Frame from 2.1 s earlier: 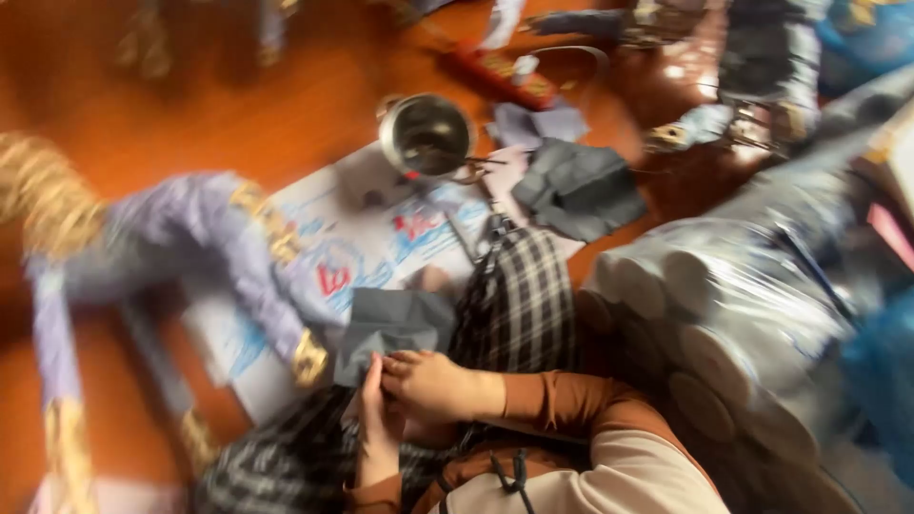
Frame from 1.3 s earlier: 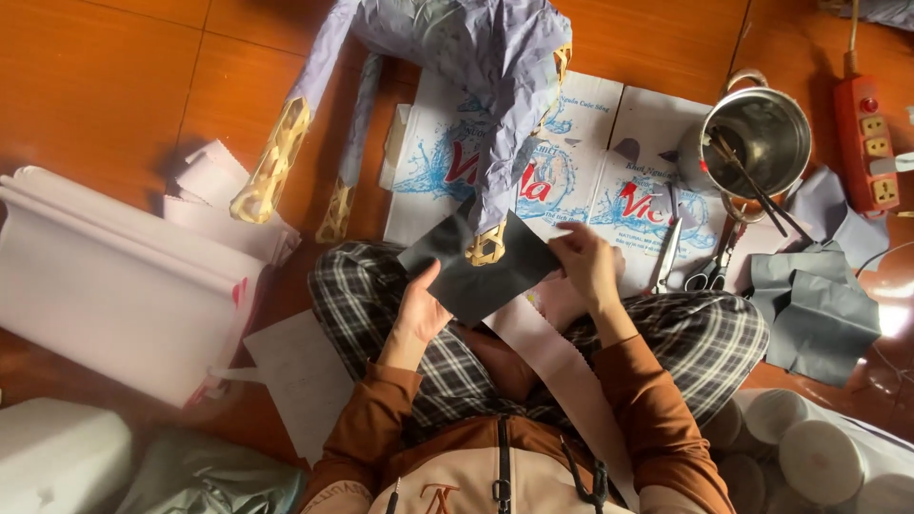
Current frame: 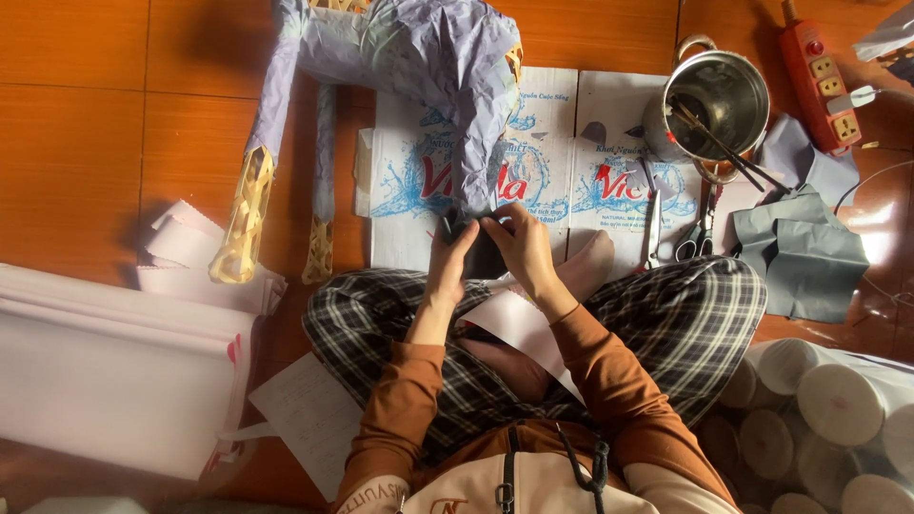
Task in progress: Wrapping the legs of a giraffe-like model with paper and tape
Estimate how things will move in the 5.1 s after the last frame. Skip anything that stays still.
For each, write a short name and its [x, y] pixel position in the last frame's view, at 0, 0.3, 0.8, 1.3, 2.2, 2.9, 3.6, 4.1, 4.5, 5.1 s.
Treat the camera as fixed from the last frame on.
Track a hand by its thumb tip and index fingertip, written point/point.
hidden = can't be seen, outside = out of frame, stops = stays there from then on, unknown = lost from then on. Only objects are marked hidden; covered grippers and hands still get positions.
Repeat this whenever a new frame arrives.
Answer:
dark grey paper square: [478, 250] [481, 252] [499, 249] [479, 253] [471, 259] [476, 260] [477, 254] [473, 247] [478, 255] [453, 268]
red paper strip with white back: [526, 331] [526, 331] [526, 331] [526, 331] [526, 331] [530, 311] [736, 226] [665, 202] [609, 228] [575, 224]
left hand: [486, 212]/[468, 200] [490, 213]/[479, 203] [499, 212]/[483, 204] [494, 214]/[490, 219] [480, 218]/[489, 227] [481, 217]/[485, 242] [467, 223]/[482, 210] [464, 211]/[469, 218] [464, 206]/[486, 210] [410, 208]/[439, 203]
right hand: [484, 222]/[492, 217] [485, 210]/[490, 214] [511, 298]/[515, 261] [490, 230]/[502, 233] [470, 285]/[492, 215] [522, 283]/[529, 292] [674, 92]/[681, 114] [674, 119]/[666, 96] [499, 227]/[489, 206] [465, 263]/[444, 242]

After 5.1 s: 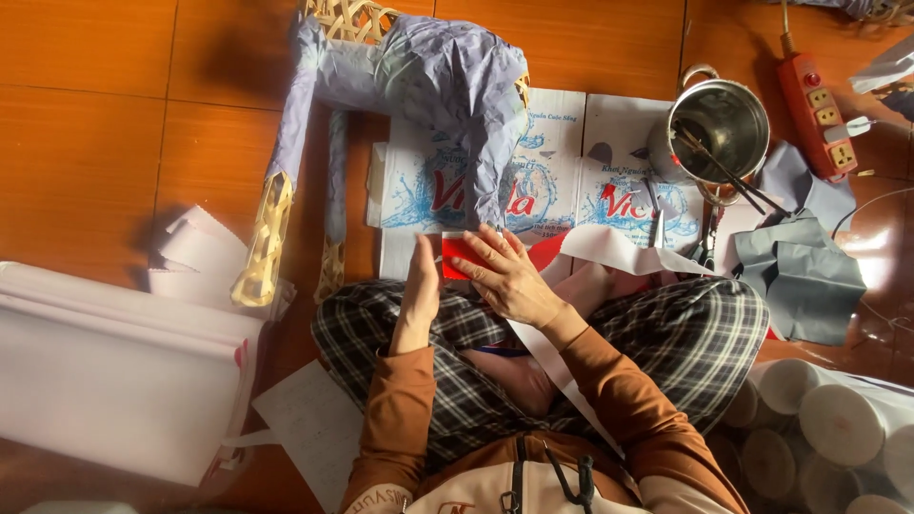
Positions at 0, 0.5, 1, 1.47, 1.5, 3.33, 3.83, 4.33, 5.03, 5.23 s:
dark grey paper square: [460, 287] [484, 288] [491, 281] stops
red paper strip with white back: [578, 246] [577, 243] [574, 242] [576, 241] [577, 241] [384, 156] [554, 207] [537, 213] [575, 198] [561, 211]
left hand: [419, 227]/[447, 220] [464, 244]/[459, 252] [454, 245]/[454, 255] [459, 261]/[463, 243] [462, 262]/[465, 244] [403, 145]/[345, 127] [501, 226]/[455, 190] [511, 234]/[464, 202] [499, 237]/[460, 206] [518, 234]/[470, 191]
right hand: [471, 280]/[451, 260] [524, 270]/[502, 303] [514, 253]/[520, 246] [512, 251]/[521, 246] [513, 250]/[522, 246] [459, 239]/[495, 202] [509, 216]/[508, 221] [526, 206]/[522, 208] [476, 213]/[486, 205] [459, 199]/[477, 221]

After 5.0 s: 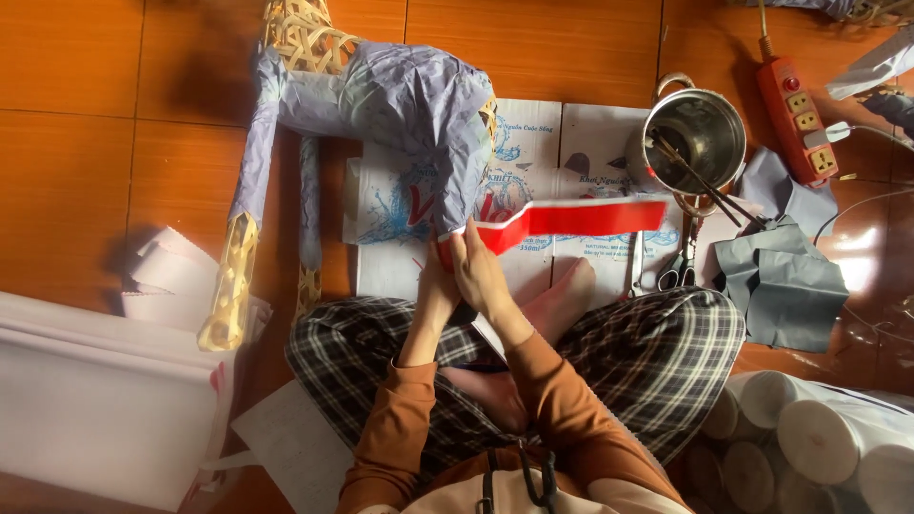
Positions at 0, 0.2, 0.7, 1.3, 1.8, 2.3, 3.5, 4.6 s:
red paper strip with white back: [550, 218] [537, 231] [384, 203] [549, 205] [520, 213] [509, 208] [454, 259] [422, 218]
left hand: [476, 258]/[437, 226] [492, 259]/[445, 214] [367, 189]/[306, 172] [469, 223]/[421, 196] [479, 232]/[446, 202] [469, 234]/[429, 199] [400, 209]/[420, 224] [373, 173]/[350, 178]
right hand: [451, 235]/[463, 224] [436, 220]/[457, 237] [435, 218]/[468, 213] [482, 215]/[490, 213] [618, 190]/[620, 199] [455, 234]/[469, 205] [454, 185]/[442, 202] [453, 186]/[434, 211]

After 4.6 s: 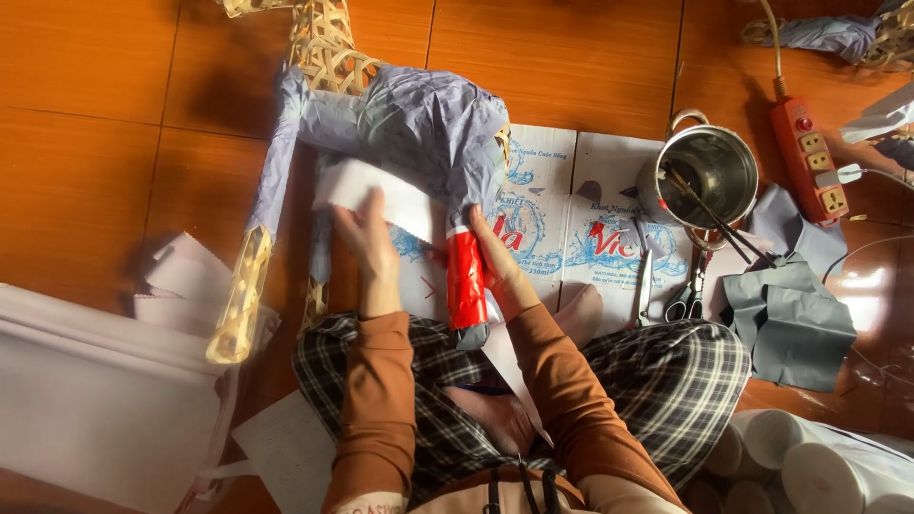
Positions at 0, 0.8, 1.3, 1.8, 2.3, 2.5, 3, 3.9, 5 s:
woven bamboo giraffe-like model with lilac paper: [391, 114] [389, 112] [390, 115] [390, 113] [392, 114] [392, 113] [392, 113] [390, 119] [505, 90]
dark grey paper square: [473, 337] [473, 337] [473, 337] [473, 337] [473, 337] [473, 337] [473, 337] [467, 337] [629, 287]
red paper strip with white back: [436, 236] [491, 209] [475, 230] [468, 234] [467, 233] [468, 237] [469, 240] [614, 202] [614, 202]
left hand: [390, 188]/[367, 192] [494, 236]/[465, 203] [488, 251]/[465, 220] [489, 245]/[461, 218] [492, 242]/[464, 217] [489, 239]/[463, 213] [475, 274]/[480, 266] [219, 363]/[188, 357] unknown
right hand: [468, 205]/[448, 228] [513, 186]/[512, 182] [511, 176]/[512, 177] [509, 168]/[546, 142] [508, 170]/[544, 140] [501, 165]/[546, 142] [517, 140]/[529, 129] [455, 321]/[469, 279] [734, 301]/[777, 296]

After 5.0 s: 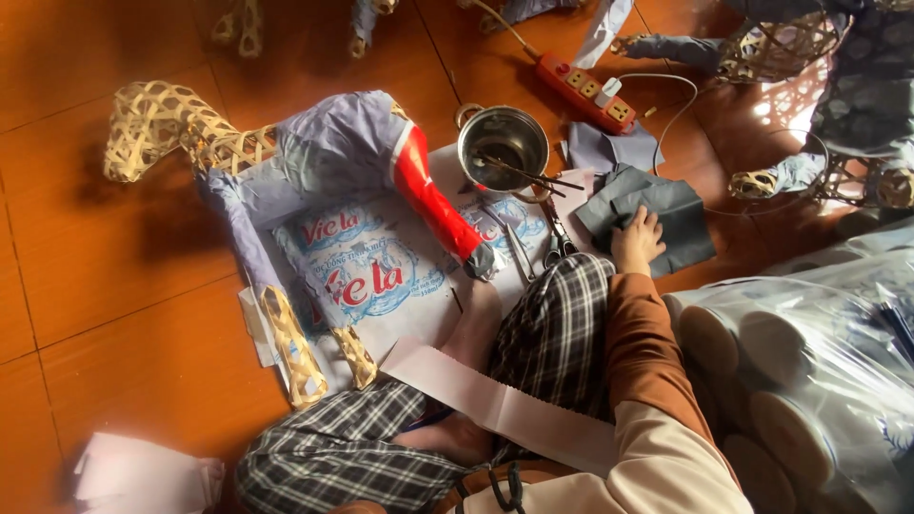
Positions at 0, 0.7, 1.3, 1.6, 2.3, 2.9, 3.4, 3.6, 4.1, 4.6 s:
dark grey paper square: [650, 217] [615, 206] [406, 458] [363, 454] [237, 435] [288, 392] [316, 393] [323, 393] [337, 378] [302, 394]
right hand: [615, 228]/[642, 206] [587, 231]/[595, 228] [400, 413]/[398, 408] [403, 397]/[392, 382] [318, 429]/[321, 418] [319, 373]/[327, 358] [311, 354]/[329, 350] [321, 352]/[321, 355] [337, 408]/[367, 435] [312, 371]/[321, 364]

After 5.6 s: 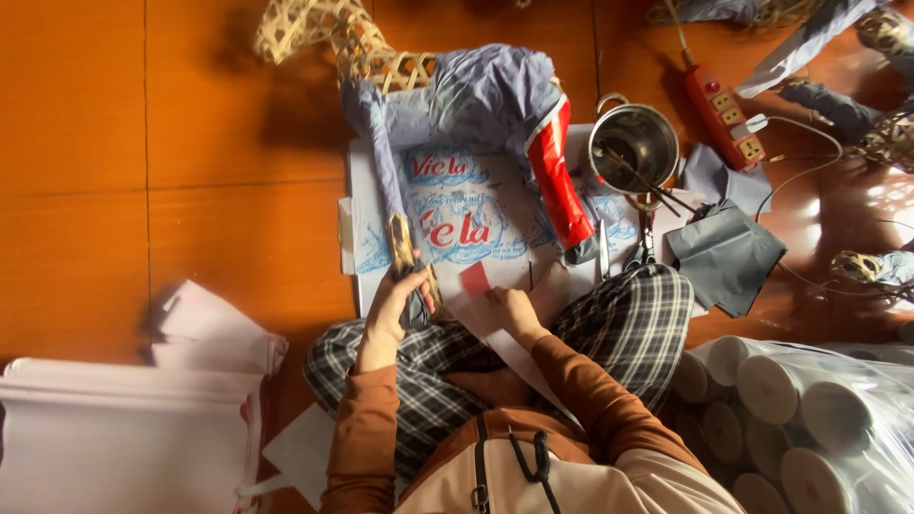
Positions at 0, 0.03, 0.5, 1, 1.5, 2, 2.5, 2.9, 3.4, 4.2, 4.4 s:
dark grey paper square: [414, 303] [415, 301] [417, 311] [417, 301] [422, 300] [421, 305] [421, 309] [421, 312] [424, 312] [429, 311] [432, 312]
red paper strip with white back: [500, 326] [499, 325] [644, 143] [666, 225] [604, 282] [503, 307] [467, 270] [470, 263] [481, 260] [494, 239] [486, 232]
left hand: [426, 271]/[421, 252] [425, 270]/[421, 252] [422, 281]/[423, 260] [428, 263]/[424, 261] [405, 247]/[421, 247] [360, 304]/[384, 288] [385, 288]/[392, 299] [391, 289]/[392, 293] [427, 286]/[407, 271] [412, 268]/[407, 263] [408, 277]/[390, 252]
right hand: [485, 296]/[490, 297] [486, 296]/[488, 295] [629, 132]/[633, 128] [589, 147]/[597, 152] [440, 260]/[414, 249] [404, 320]/[384, 289] [457, 288]/[447, 311] [449, 284]/[453, 282] [451, 280]/[460, 277] [394, 259]/[398, 268] [392, 258]/[396, 269]

